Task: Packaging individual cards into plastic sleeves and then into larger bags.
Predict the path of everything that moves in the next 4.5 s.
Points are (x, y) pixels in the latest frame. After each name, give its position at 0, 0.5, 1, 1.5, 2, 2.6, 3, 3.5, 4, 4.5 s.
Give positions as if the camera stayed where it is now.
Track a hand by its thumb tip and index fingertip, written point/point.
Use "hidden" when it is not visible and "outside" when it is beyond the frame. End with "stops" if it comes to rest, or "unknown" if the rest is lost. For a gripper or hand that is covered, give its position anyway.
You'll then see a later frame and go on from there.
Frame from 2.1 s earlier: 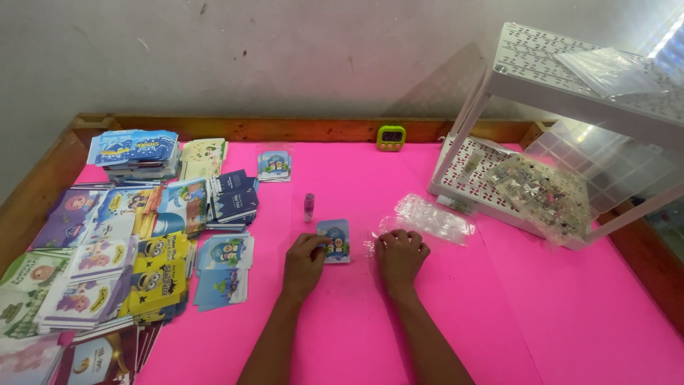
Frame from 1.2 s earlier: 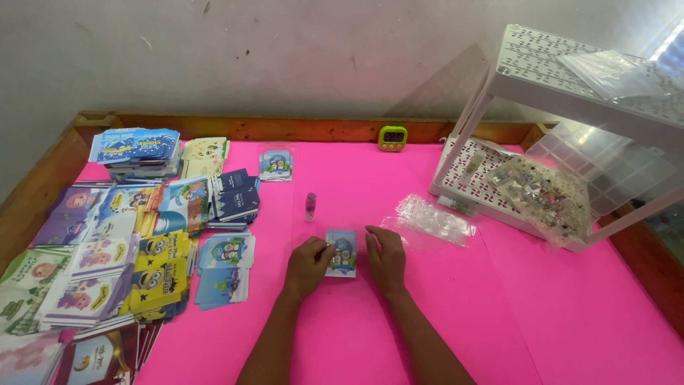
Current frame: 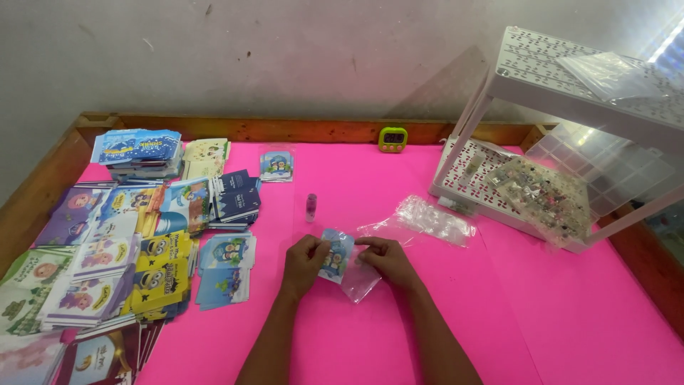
folded blue cartoon card: (336, 256) (335, 247) (339, 258) (341, 252) (334, 227) (339, 231) (337, 235) (333, 240) (327, 256) (327, 256)
clear plastic sleeve: (358, 278) (355, 270) (349, 281) (347, 278) (353, 283) (353, 281) (352, 280) (355, 287) (360, 293) (362, 288)
left hand: (326, 242)/(325, 253) (328, 245)/(328, 249) (335, 250)/(331, 257) (337, 249)/(337, 252) (318, 240)/(325, 226) (323, 243)/(328, 231) (327, 248)/(328, 235) (324, 244)/(311, 215) (325, 246)/(320, 227) (324, 244)/(320, 226)
right hand: (359, 257)/(353, 243) (361, 252)/(356, 243) (354, 258)/(350, 250) (353, 261)/(352, 245) (355, 257)/(355, 253) (356, 254)/(358, 250) (357, 253)/(358, 246) (354, 256)/(353, 254) (350, 266)/(348, 264) (352, 262)/(349, 257)

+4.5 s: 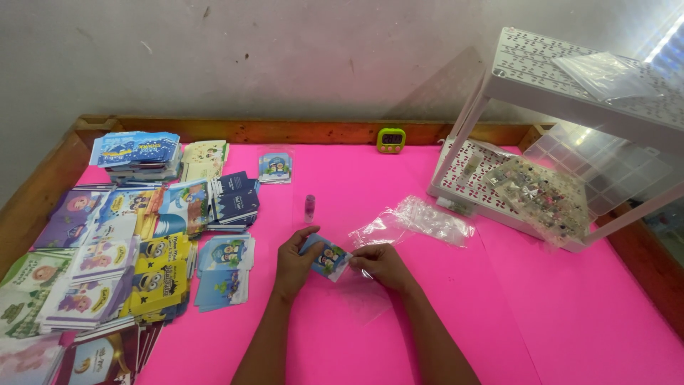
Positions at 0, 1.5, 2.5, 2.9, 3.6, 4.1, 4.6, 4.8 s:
folded blue cartoon card: (326, 258) (328, 262) (327, 266) (329, 269) (329, 267) (333, 270) (336, 268) (342, 243)
clear plastic sleeve: (361, 289) (363, 286) (364, 289) (363, 290) (363, 288) (363, 290) (364, 288) (357, 275)
left hand: (323, 245)/(318, 227) (326, 251)/(326, 230) (327, 257)/(329, 231) (329, 260)/(331, 234) (335, 263)/(332, 233) (341, 268)/(342, 236) (342, 257)/(336, 228) (327, 244)/(322, 226)
right hand: (351, 263)/(347, 259) (348, 264)/(348, 258) (348, 266)/(346, 261) (346, 269)/(344, 263) (348, 268)/(345, 261) (346, 270)/(344, 260) (349, 269)/(346, 247) (356, 251)/(360, 231)

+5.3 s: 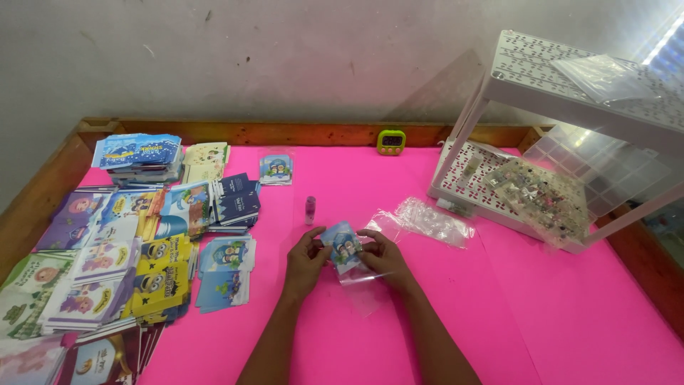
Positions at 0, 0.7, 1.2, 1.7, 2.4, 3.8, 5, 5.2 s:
folded blue cartoon card: (343, 247) (346, 241) (344, 248) (342, 256) (340, 254) (343, 269) stops
clear plastic sleeve: (359, 281) (343, 280) (338, 283) (338, 284) (345, 282) (345, 279) stops
left hand: (329, 247)/(324, 228) (335, 252)/(322, 221) (334, 255)/(326, 222) (333, 257)/(329, 225) (327, 258)/(329, 229) (330, 244)/(332, 251) (334, 247)/(337, 245) (339, 253)/(337, 246)
right hand: (357, 256)/(355, 234) (356, 262)/(365, 220) (353, 263)/(359, 223) (350, 263)/(351, 233) (350, 267)/(356, 226) (349, 264)/(349, 235) stops

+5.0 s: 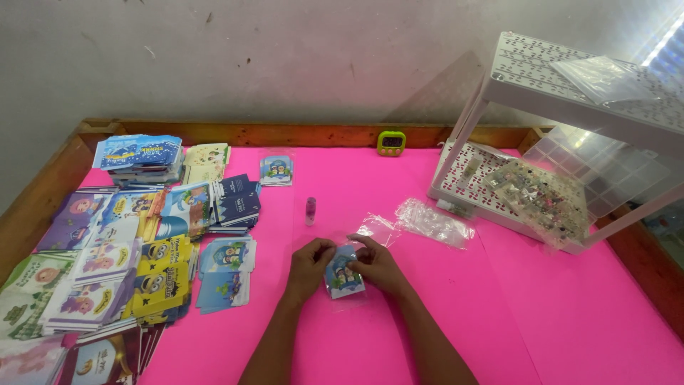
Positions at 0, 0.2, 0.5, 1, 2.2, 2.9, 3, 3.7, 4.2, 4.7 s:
folded blue cartoon card: (344, 272) (343, 272) (344, 272) (345, 269) (345, 268) (346, 271) (346, 272) (352, 287) (358, 288) (362, 292)
clear plastic sleeve: (345, 277) (344, 278) (345, 278) (347, 275) (347, 273) (348, 274) (348, 275) (353, 287) (358, 287) (361, 289)
left hand: (334, 249)/(337, 246) (339, 254)/(337, 247) (340, 255)/(338, 247) (336, 252)/(336, 243) (335, 252)/(334, 243) (341, 254)/(340, 242) (341, 255)/(340, 243) (346, 265)/(347, 257) (347, 268)/(348, 261) (351, 271)/(350, 266)
right hand: (348, 268)/(348, 238) (349, 268)/(348, 238) (348, 267)/(348, 237) (348, 264)/(345, 241) (347, 260)/(344, 245) (346, 257)/(343, 248) (347, 255)/(343, 247) (349, 253)/(348, 249) stops

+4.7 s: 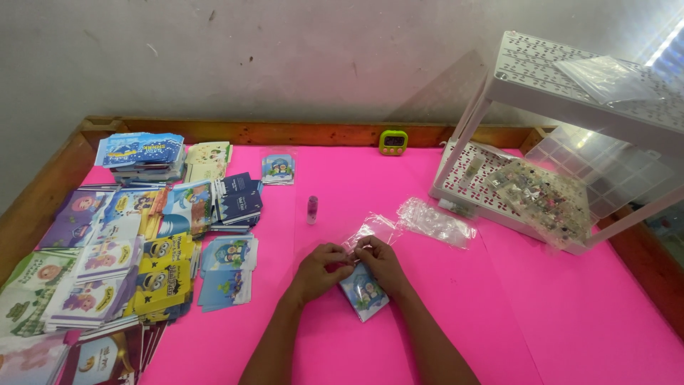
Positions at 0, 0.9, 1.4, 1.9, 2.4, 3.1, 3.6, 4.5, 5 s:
folded blue cartoon card: (363, 291) (354, 275) (356, 244) (330, 231) (256, 163) (278, 168) stops
clear plastic sleeve: (362, 288) (353, 271) (356, 239) (329, 227) (251, 154) (279, 164) stops
unfolded blue card with white back: (228, 271) (228, 271) (228, 271) (228, 271) (228, 271) (228, 271) (221, 268) (231, 256) (361, 262)
left hand: (353, 270)/(352, 265) (342, 254)/(345, 248) (342, 259)/(339, 237) (319, 240)/(318, 236) (245, 173)/(237, 165) (255, 158)/(255, 154) (266, 242)/(261, 228) (254, 250)/(253, 259) (331, 245)/(330, 237)
right hand: (352, 250)/(353, 248) (358, 249)/(358, 238) (369, 244)/(377, 224) (362, 245)/(372, 227) (366, 242)/(365, 240) (366, 243)/(364, 241) (367, 244)/(367, 241) (363, 246)/(360, 243) (394, 239)/(365, 231)

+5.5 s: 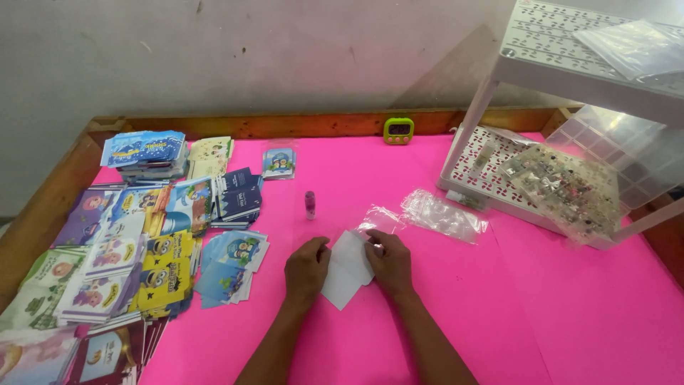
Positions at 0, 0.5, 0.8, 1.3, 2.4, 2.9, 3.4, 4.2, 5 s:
unfolded blue card with white back: (345, 268) (341, 268) (341, 266) (342, 272) (349, 275) (350, 274) (350, 274) (361, 276) (358, 281)
purple glue stick: (310, 205) (308, 206) (321, 209) (325, 224) (337, 232) (321, 236) (335, 248) (366, 235) (359, 228)
left hand: (326, 250)/(326, 240) (319, 213)/(301, 198) (319, 217)/(319, 208) (332, 232)/(321, 213) (340, 241)/(340, 221) (328, 240)/(321, 223) (339, 256)/(339, 243) (370, 239)/(369, 228) (362, 236)/(360, 222)
right hand: (367, 246)/(368, 234) (374, 249)/(372, 243) (375, 248)/(372, 242) (373, 250)/(371, 244) (368, 250)/(367, 248) (369, 250)/(367, 248) (369, 249)/(369, 246) (385, 259)/(386, 243) (381, 263)/(378, 244)

